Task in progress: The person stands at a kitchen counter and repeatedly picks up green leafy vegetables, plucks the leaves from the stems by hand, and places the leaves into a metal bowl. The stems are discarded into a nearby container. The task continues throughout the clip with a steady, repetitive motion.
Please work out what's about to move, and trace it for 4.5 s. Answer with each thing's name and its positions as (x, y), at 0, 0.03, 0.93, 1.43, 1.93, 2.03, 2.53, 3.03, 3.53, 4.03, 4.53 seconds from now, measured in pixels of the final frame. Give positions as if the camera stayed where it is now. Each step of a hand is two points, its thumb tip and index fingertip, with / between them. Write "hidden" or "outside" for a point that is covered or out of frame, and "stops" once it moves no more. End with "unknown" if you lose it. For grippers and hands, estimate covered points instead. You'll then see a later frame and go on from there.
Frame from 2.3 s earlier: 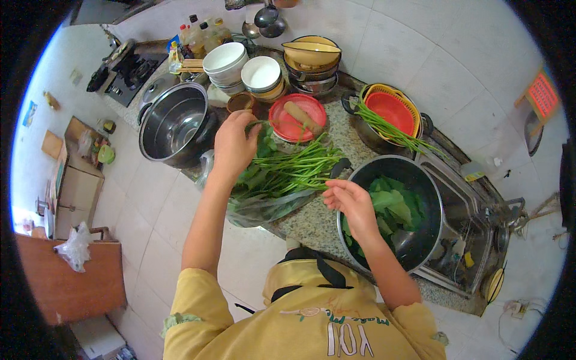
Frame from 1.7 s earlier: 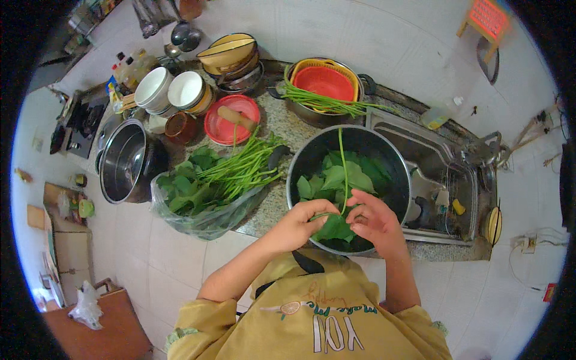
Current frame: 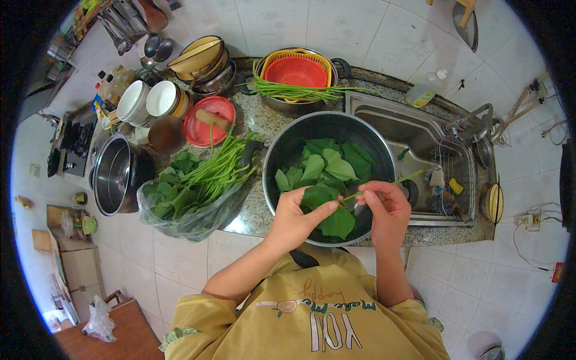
leafy green stalk: (356, 195) (355, 195) (367, 192) (366, 198) (377, 210) (379, 208) (391, 197) (388, 190) (405, 182) (321, 195) (324, 192)
left hand: (337, 206)/(338, 197) (335, 204)/(336, 197) (340, 210)/(336, 202) (328, 205)/(328, 202) (291, 220)/(301, 221) (290, 221)/(301, 224) (333, 214)/(340, 204) (335, 216)/(339, 209) (322, 202)/(326, 196) (316, 187)/(323, 176) (297, 184)/(296, 177)
right hand: (369, 192)/(368, 186) (368, 193)/(367, 187) (347, 211)/(364, 172) (347, 214)/(357, 179) (363, 214)/(383, 223) (366, 214)/(387, 225) (362, 215)/(372, 224) (363, 211)/(367, 214) (374, 197)/(371, 194) (335, 228)/(327, 226) (351, 213)/(349, 208)

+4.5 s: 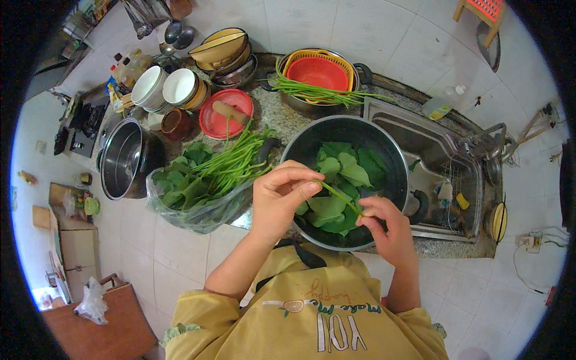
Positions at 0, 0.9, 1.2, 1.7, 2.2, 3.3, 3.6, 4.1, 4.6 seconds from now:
leafy green stalk: (342, 196) (321, 92) (317, 92) (319, 91) hidden hidden hidden hidden hidden
green stalk with large leaf: hidden hidden hidden hidden hidden (355, 134) (396, 160) (331, 151) (333, 159)
left hand: (317, 186)/(317, 178) (224, 200)/(237, 202) (216, 215)/(228, 217) (212, 190)/(213, 184) (210, 172)/(206, 171) (360, 178)/(369, 185) (379, 180)/(389, 180) (371, 178)/(380, 181) (374, 181)/(375, 185)
right hand: (365, 219)/(364, 214) (336, 97)/(337, 94) (330, 93)/(331, 90) (335, 97)/(335, 89) (377, 183)/(377, 178) (386, 208)/(391, 180) (409, 216)/(424, 183) (422, 225)/(440, 182) (421, 230)/(441, 185)

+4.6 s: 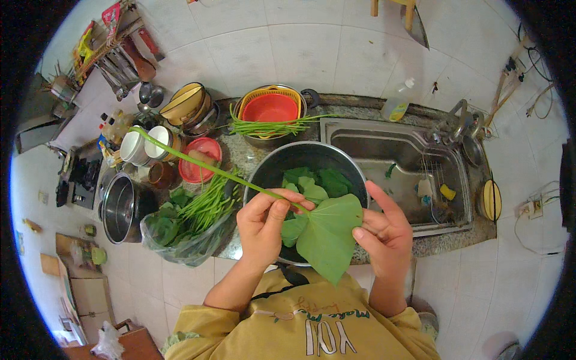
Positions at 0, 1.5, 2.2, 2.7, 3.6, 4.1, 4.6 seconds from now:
green stalk with large leaf: (250, 185) (229, 189) (258, 176) (269, 180) (262, 176) (266, 177) (266, 170)
left hand: (286, 196)/(296, 199) (270, 201)/(284, 204) (283, 203)/(287, 207) (287, 185)/(290, 202) (302, 198)/(302, 208) (311, 202)/(316, 209) (298, 199)/(303, 208)
right hand: (357, 232)/(370, 184) (351, 232)/(360, 184) (345, 222)/(350, 186) (357, 220)/(350, 219) (319, 221)/(320, 210) (331, 218)/(332, 213) (413, 169)/(415, 164)

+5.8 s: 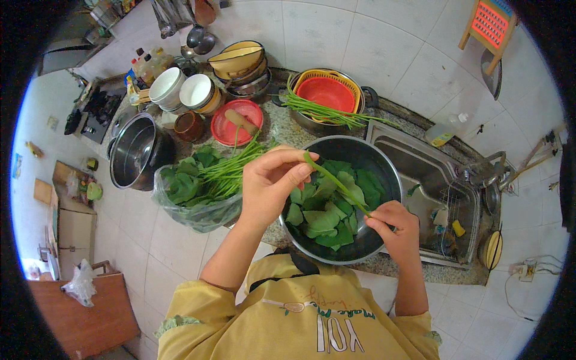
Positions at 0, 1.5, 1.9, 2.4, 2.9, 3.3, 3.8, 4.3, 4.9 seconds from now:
green stalk with large leaf: (337, 183) (319, 114) hidden hidden hidden hidden hidden hidden hidden
pair of leafy green stalks: hidden hidden (224, 170) (213, 144) (332, 199) (329, 201) (345, 194) (338, 183) (305, 170)
left hand: (307, 169)/(311, 156) (230, 190)/(230, 186) (215, 178)/(216, 175) (206, 161)/(210, 152) (317, 218)/(327, 216) (317, 217)/(328, 219) (325, 228)/(326, 229) (330, 208)/(337, 203) (313, 185)/(315, 187)
right hand: (369, 221)/(372, 215) (331, 127)/(331, 121) (348, 194)/(349, 189) (350, 204)/(348, 197) (355, 203)/(348, 193) (365, 200)/(355, 197) (345, 206)/(344, 202) (329, 213)/(326, 215) (334, 219)/(328, 219)

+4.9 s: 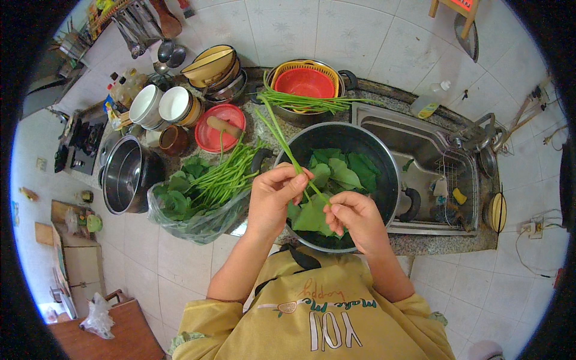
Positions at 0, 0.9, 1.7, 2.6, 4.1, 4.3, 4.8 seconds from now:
pair of leafy green stalks: (293, 162) (275, 161) (266, 161) (265, 164) (244, 168) (243, 167) (234, 166)
left hand: (304, 176)/(307, 178) (283, 171)/(289, 171) (276, 171)/(284, 175) (278, 172)/(282, 174) (252, 178)/(255, 178) (252, 180)/(254, 175) (245, 177)/(249, 176)
right hand: (332, 207)/(325, 208) (419, 165)/(417, 158) (343, 220)/(345, 181) (338, 223)/(351, 177) (330, 198)/(330, 192) (336, 204)/(338, 198) (320, 219)/(311, 213)

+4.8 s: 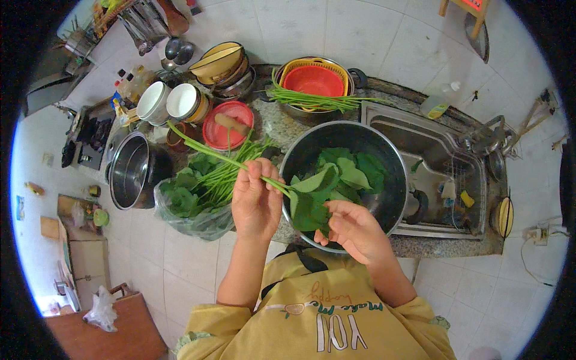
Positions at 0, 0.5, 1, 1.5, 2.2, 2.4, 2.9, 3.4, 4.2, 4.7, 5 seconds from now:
pair of leafy green stalks: (239, 165) (231, 166) (241, 164) (263, 170) (259, 172) (262, 172) (261, 174) (292, 176) (343, 178) (319, 112) (304, 92)
left hand: (251, 176)/(254, 175) (241, 170)/(250, 164) (249, 166)/(255, 160) (267, 165)/(274, 164) (281, 171)/(287, 169) (284, 170)/(289, 168) (285, 175)/(289, 170) (320, 184)/(323, 182) (355, 217)/(347, 216) (333, 221)/(333, 202) (290, 234)/(290, 221)
right hand: (326, 221)/(317, 214) (357, 210)/(360, 209) (449, 192)/(451, 190) (413, 174)/(412, 165) (332, 202)/(327, 194) (335, 197)/(325, 197) (326, 200)/(318, 194) (348, 200)/(344, 195) (352, 189)/(347, 182) (336, 126)/(334, 121) (311, 94)/(312, 89)

